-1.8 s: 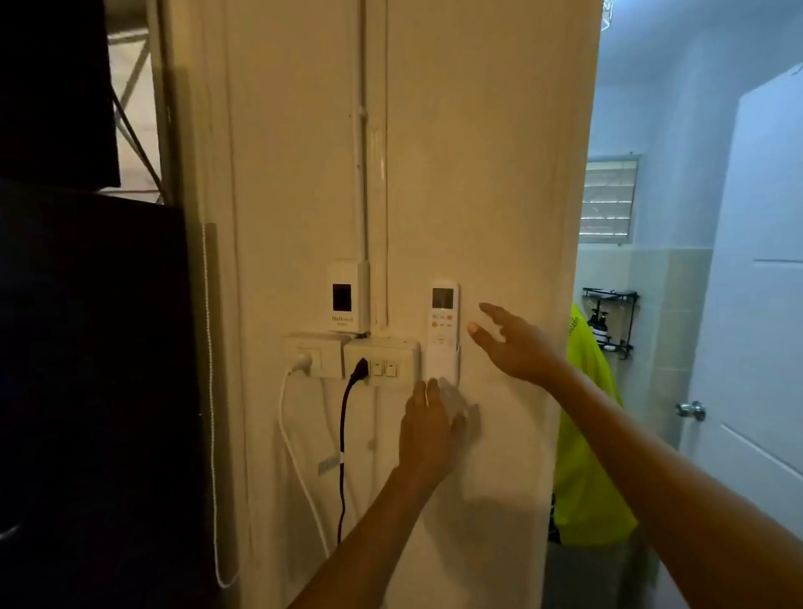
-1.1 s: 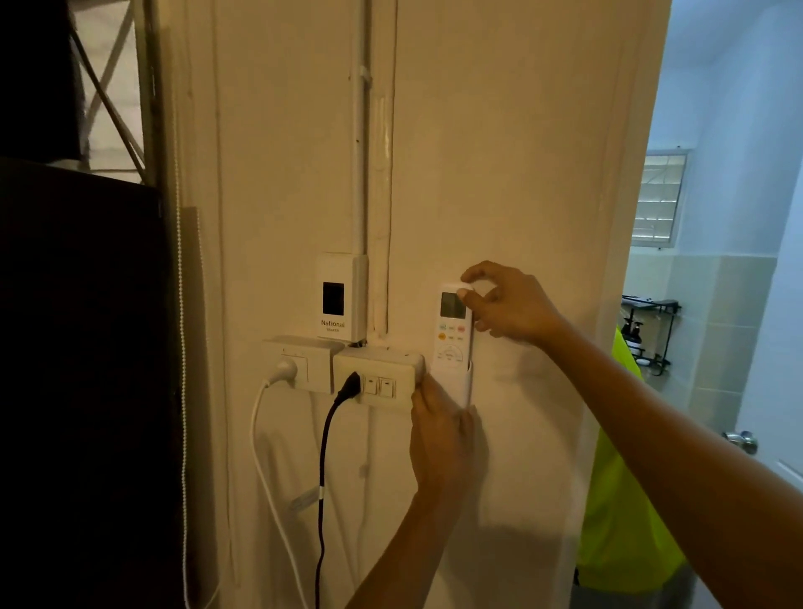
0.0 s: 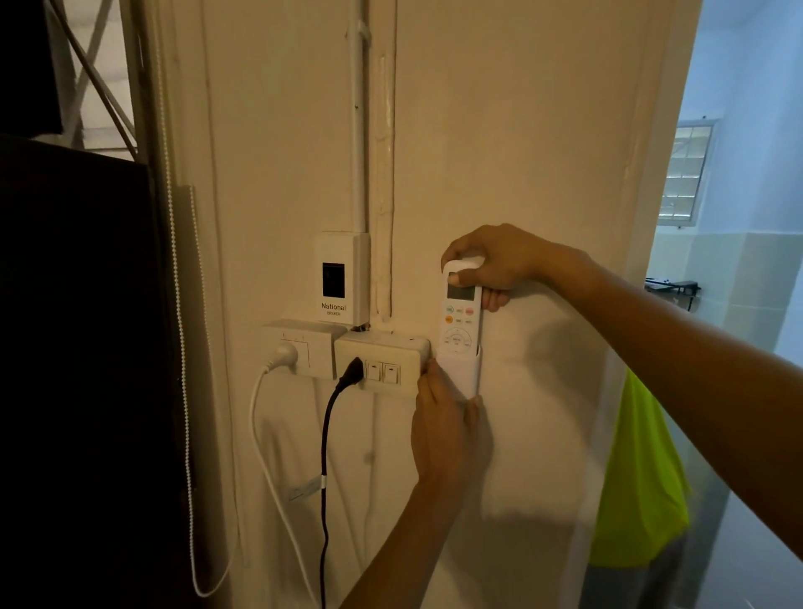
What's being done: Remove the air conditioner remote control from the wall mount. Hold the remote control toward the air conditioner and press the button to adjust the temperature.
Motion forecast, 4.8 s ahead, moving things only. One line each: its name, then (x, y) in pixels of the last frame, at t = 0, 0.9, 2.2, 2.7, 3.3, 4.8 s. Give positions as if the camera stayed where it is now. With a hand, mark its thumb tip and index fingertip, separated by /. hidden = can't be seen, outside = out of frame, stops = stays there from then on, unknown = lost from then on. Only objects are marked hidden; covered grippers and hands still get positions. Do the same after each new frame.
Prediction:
white AUX remote control: (460, 326) (476, 265) (439, 367) (378, 417) outside hidden
left hand: (476, 393)/(428, 354) (475, 393)/(427, 353) (427, 408)/(431, 423) (354, 498)/(371, 480) unknown
right hand: (448, 276)/(443, 266) (478, 210)/(470, 202) (452, 310)/(451, 295) (400, 432)/(395, 403) unknown

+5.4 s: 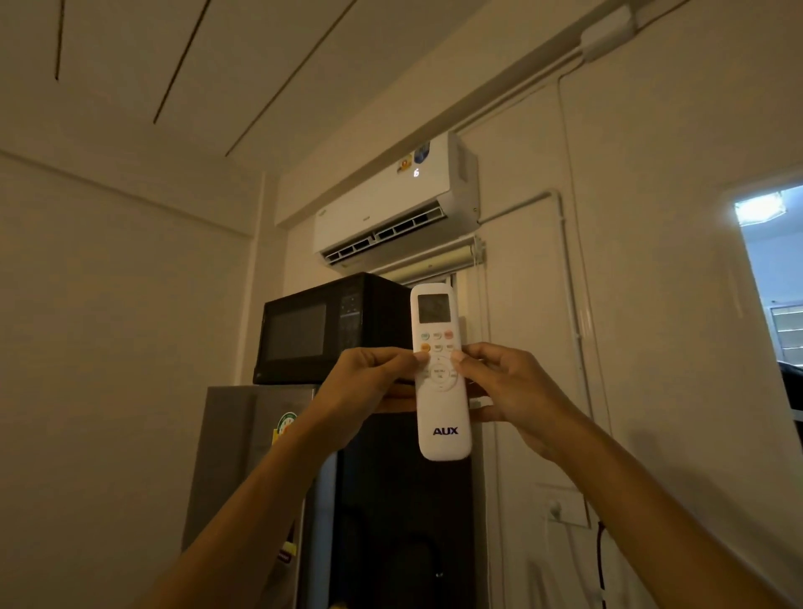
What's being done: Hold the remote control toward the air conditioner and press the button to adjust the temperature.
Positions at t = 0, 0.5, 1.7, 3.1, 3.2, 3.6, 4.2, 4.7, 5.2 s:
white AUX remote control: (440, 372) (437, 384) (434, 404) stops
left hand: (421, 354)/(433, 358) (417, 367)/(430, 369) (414, 386)/(425, 390) stops
right hand: (452, 358)/(444, 351) (450, 371)/(440, 363) (442, 376)/(437, 373) stops

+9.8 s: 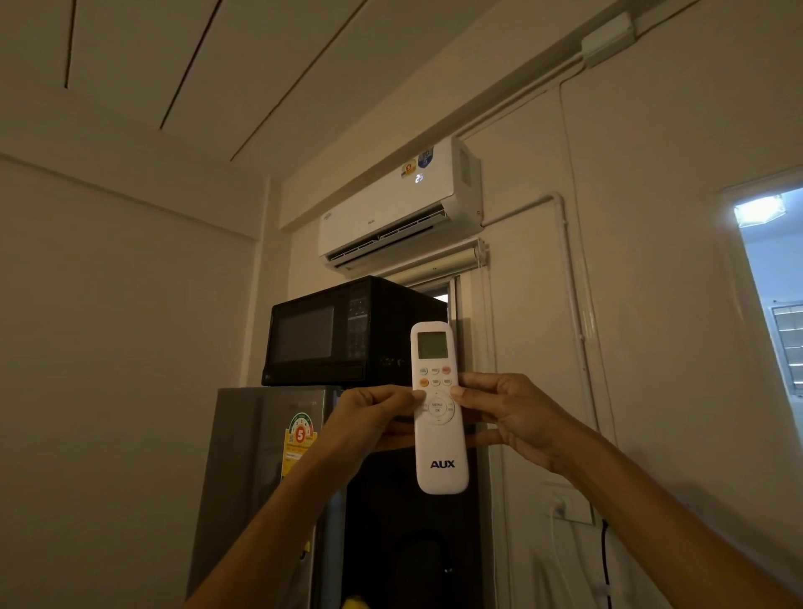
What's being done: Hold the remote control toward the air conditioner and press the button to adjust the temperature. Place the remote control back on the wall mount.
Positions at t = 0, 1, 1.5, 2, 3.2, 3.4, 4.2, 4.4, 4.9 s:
white AUX remote control: (438, 407) (477, 520) (574, 555) (664, 550) (720, 506) (717, 502) (676, 463) (674, 475) (677, 489)
left hand: (418, 393)/(429, 393) (456, 505)/(468, 504) (557, 537)/(569, 539) (647, 538)/(657, 536) (693, 530)/(671, 513) (707, 538)/(672, 509) (710, 541)/(663, 512) stops
right hand: (453, 393)/(439, 376) (492, 506)/(478, 483) (588, 545)/(569, 517) (677, 537)/(657, 519) (718, 469)/(711, 472) (714, 465)/(708, 469) (674, 433)/(674, 434) (672, 444)/(671, 444) (674, 456)/(684, 463)

